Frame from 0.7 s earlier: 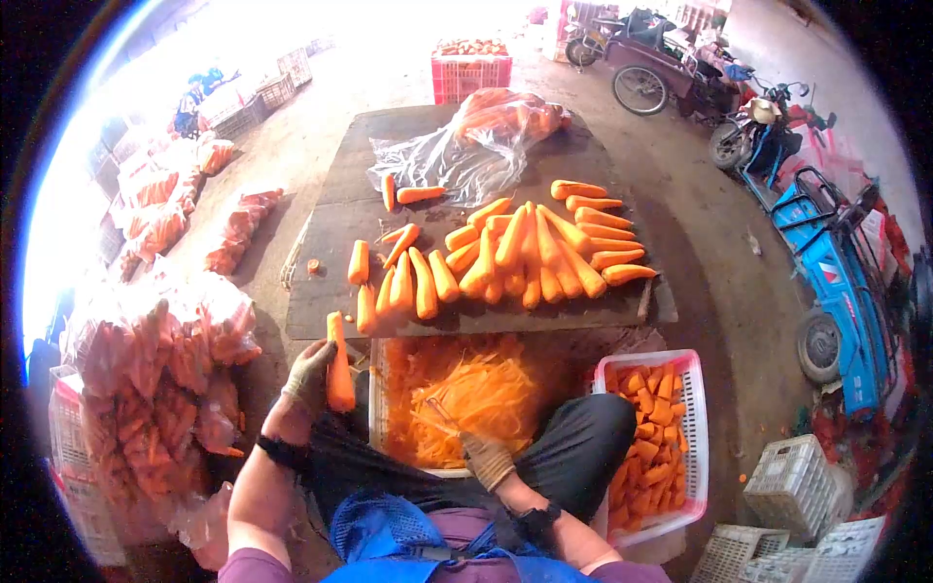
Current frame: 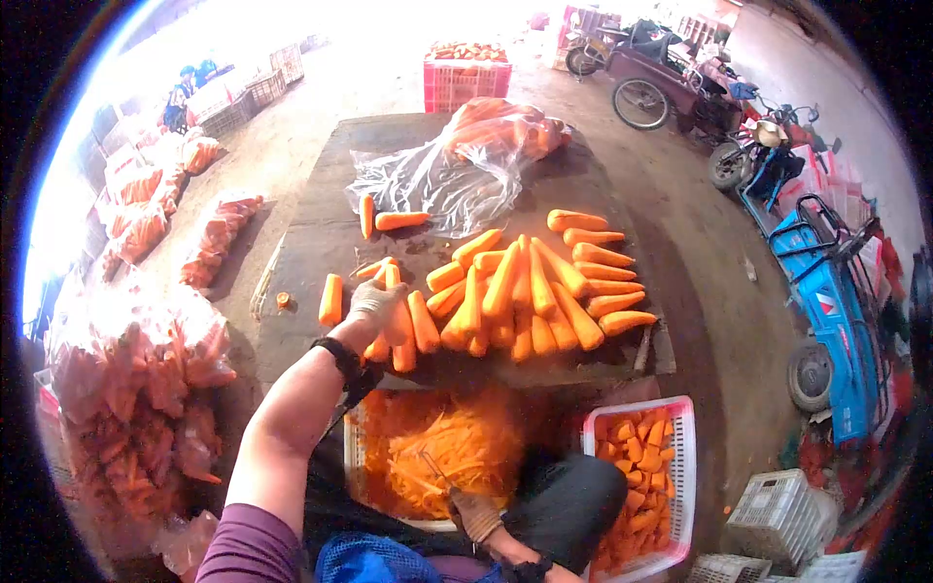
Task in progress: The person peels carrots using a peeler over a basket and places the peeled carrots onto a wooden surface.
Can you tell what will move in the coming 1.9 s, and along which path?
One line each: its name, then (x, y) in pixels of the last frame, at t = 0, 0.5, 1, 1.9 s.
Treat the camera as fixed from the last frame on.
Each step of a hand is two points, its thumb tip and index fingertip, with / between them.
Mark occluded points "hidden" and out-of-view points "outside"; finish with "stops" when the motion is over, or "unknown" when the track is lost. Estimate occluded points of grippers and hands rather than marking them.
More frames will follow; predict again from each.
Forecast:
large peeled carrot: (398, 313) (404, 294) stops
unpeeled carrot: (402, 220) (402, 220) (408, 216) (231, 440)
metal vegetable peeler: (436, 472) (430, 472) (432, 474) (417, 477)
left hand: (403, 286)/(393, 292) (386, 269)/(381, 261) (395, 215)/(403, 200) (226, 432)/(240, 430)
right hand: (446, 499)/(454, 508) (446, 506)/(441, 488) (439, 509)/(440, 488) (427, 494)/(430, 510)

